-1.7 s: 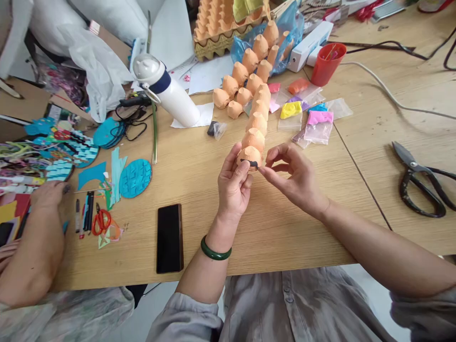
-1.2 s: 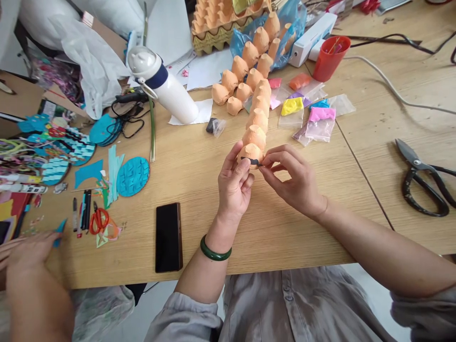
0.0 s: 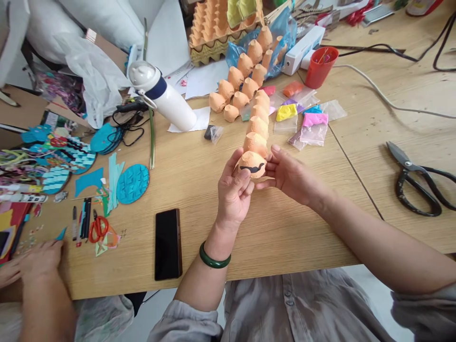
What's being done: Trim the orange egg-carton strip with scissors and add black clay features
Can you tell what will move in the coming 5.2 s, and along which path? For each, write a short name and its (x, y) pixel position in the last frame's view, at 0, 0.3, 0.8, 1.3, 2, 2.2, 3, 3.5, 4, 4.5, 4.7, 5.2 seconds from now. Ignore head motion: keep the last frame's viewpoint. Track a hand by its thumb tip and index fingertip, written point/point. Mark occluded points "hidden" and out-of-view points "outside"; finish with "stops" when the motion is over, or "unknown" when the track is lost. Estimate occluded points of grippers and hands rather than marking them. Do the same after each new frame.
orange egg-carton strip: (257, 130) (282, 131) (290, 124) (298, 116) (301, 118) (302, 116) (301, 117) (312, 107) (308, 107) (297, 112) stops
left hand: (250, 168)/(241, 150) (259, 175)/(253, 155) (267, 176)/(259, 150) (265, 172)/(256, 149) (270, 177)/(257, 148) (268, 176)/(257, 149) (269, 173)/(259, 151) (263, 170)/(258, 155) (268, 171)/(261, 153) (266, 172)/(262, 153) (266, 172)/(260, 151) (268, 176)/(259, 152)
right hand: (271, 143)/(260, 162) (270, 149)/(261, 155) (267, 150)/(272, 159) (266, 153)/(274, 163) (268, 151)/(277, 163) (268, 153)/(274, 163) (266, 156)/(271, 164) (263, 160)/(269, 166) (263, 160)/(271, 165) (267, 154)/(275, 164) stops

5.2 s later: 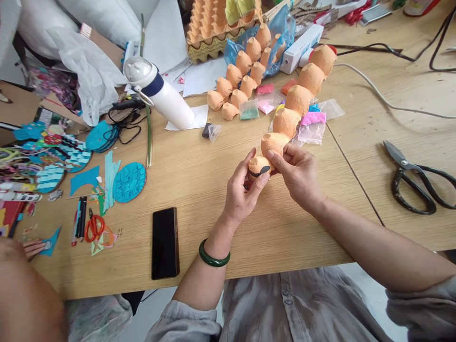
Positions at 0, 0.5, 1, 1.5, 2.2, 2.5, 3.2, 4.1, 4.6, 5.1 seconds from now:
orange egg-carton strip: (292, 111) (277, 118) (264, 116) (251, 126) (261, 114) (308, 84) (321, 85) (292, 105) (278, 110) (247, 121)
left hand: (266, 174)/(257, 150) (264, 173)/(261, 151) (267, 176)/(264, 154) (267, 179)/(262, 158) (247, 167)/(256, 153) unknown
right hand: (265, 151)/(274, 161) (266, 148)/(268, 154) (268, 149)/(267, 151) (268, 152)/(269, 156) (267, 152)/(268, 156) (268, 151)/(274, 159) (265, 158)/(275, 172) (266, 152)/(275, 165) (269, 149)/(271, 157) (268, 152)/(269, 159)

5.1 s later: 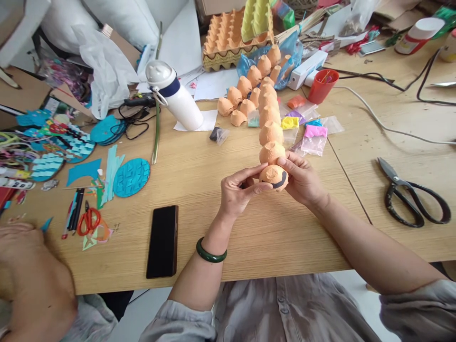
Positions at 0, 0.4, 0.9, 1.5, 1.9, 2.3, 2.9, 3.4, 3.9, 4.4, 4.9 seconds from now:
orange egg-carton strip: (270, 128) (263, 135) (256, 149) (233, 151) (235, 154) (250, 161) (258, 160) stops
small black clay piece: hidden hidden hidden hidden hidden (266, 169) (237, 179) (255, 178) (259, 167) (262, 169) (263, 172)
left hand: (272, 184)/(266, 166) (269, 182)/(266, 170) (237, 155)/(249, 165) (247, 161)/(244, 164) (254, 164)/(249, 165) (267, 172)/(260, 173) (213, 153)/(239, 151) (227, 157)/(255, 153) (263, 168)/(263, 163) (267, 172)/(268, 167) (262, 170)/(263, 177)
right hand: (278, 158)/(276, 165) (279, 160)/(279, 167) (264, 175)/(265, 179) (274, 198)/(280, 205) (273, 136)/(269, 139) (264, 164)/(261, 163) (264, 175)/(256, 168) (259, 180)/(255, 176) (270, 171)/(260, 164) (268, 174)/(258, 166) (266, 176)/(257, 172)

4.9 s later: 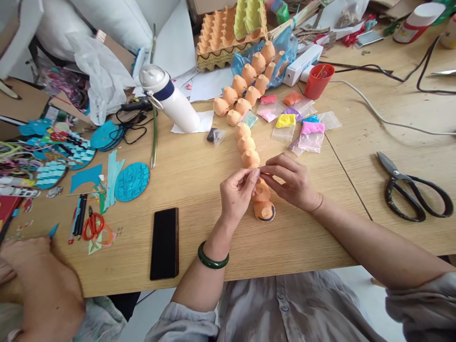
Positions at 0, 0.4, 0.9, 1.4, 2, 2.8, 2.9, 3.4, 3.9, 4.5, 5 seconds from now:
small black clay piece: (259, 172) (258, 171) (257, 165) (258, 167) (257, 169) (269, 159) (265, 163) (259, 168) (254, 167) (257, 170) (263, 171)
left hand: (259, 169)/(260, 177) (260, 170)/(260, 176) (244, 160)/(247, 159) (253, 165)/(256, 158) (256, 167)/(256, 160) (241, 160)/(248, 165) (241, 162)/(247, 163) (257, 166)/(262, 174) (256, 166)/(259, 174) (260, 169)/(260, 178) (251, 165)/(258, 165)
right hand: (262, 176)/(254, 172) (262, 176)/(254, 173) (263, 165)/(259, 166) (264, 167)/(258, 164) (258, 173)/(253, 169) (269, 156)/(263, 166) (266, 160)/(261, 167) (262, 169)/(257, 167) (263, 175)/(250, 166) (259, 180)/(251, 172) (263, 170)/(264, 183)

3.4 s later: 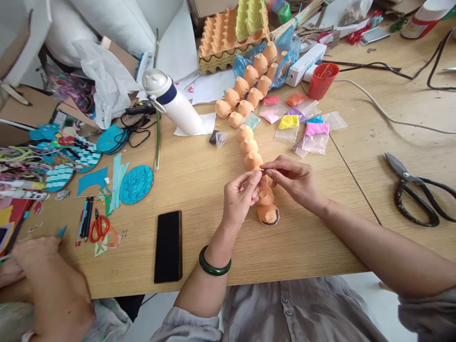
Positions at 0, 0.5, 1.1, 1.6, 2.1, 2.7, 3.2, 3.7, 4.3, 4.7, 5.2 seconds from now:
orange egg-carton strip: (254, 164) (254, 164) (254, 164) (254, 164) (254, 164) (254, 164) (254, 164) (260, 171) (240, 160) (240, 158) (250, 146)
small black clay piece: (262, 171) (257, 170) (260, 173) (266, 175) (267, 176) (267, 169) (267, 167) (269, 165) (267, 164) (264, 171) (277, 161)
left hand: (260, 170)/(264, 178) (259, 169)/(262, 177) (263, 172)/(263, 182) (253, 169)/(260, 168) (265, 175)/(267, 175) (245, 167)/(247, 163) (251, 170)/(247, 169) (261, 171)/(257, 172) (243, 162)/(240, 161) (243, 161)/(239, 161) (256, 167)/(253, 165)
right hand: (265, 173)/(259, 170) (266, 178)/(252, 170) (262, 183)/(253, 176) (266, 174)/(267, 186) (266, 175)/(270, 191) (266, 168)/(269, 179) (266, 164)/(268, 171) (269, 162)/(271, 170) (267, 164)/(263, 169) (265, 171)/(265, 179) (278, 154)/(283, 166)

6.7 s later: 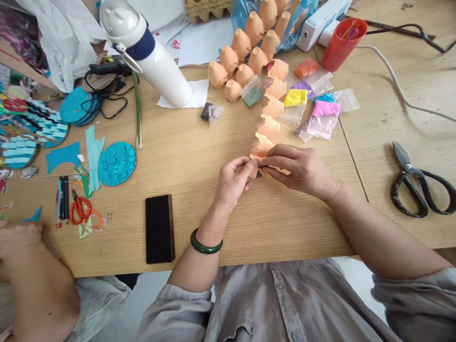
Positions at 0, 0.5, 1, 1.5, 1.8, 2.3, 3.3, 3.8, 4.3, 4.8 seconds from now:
orange egg-carton strip: (271, 117) (270, 117) (272, 115) (274, 113) (274, 112) (275, 99) (314, 70) (313, 70) (292, 77) (314, 72)
small black clay piece: (259, 166) (259, 168) (259, 166) (259, 163) (259, 162) (259, 158) hidden hidden hidden (269, 160)
left hand: (263, 156)/(257, 169) (259, 153)/(255, 171) (259, 162)/(261, 166) (269, 167)/(265, 164) (269, 167)/(263, 162) (264, 164)/(259, 158) (270, 166)/(265, 168) (271, 162)/(266, 172) (272, 165)/(261, 170) (269, 163)/(265, 169)
right hand: (263, 170)/(259, 170) (266, 171)/(257, 173) (269, 168)/(256, 168) (270, 167)/(255, 166) (269, 166)/(255, 162) (275, 139)/(270, 145) (270, 152)/(273, 143) (268, 155)/(269, 138) (272, 156)/(262, 136) (283, 139)/(274, 136)

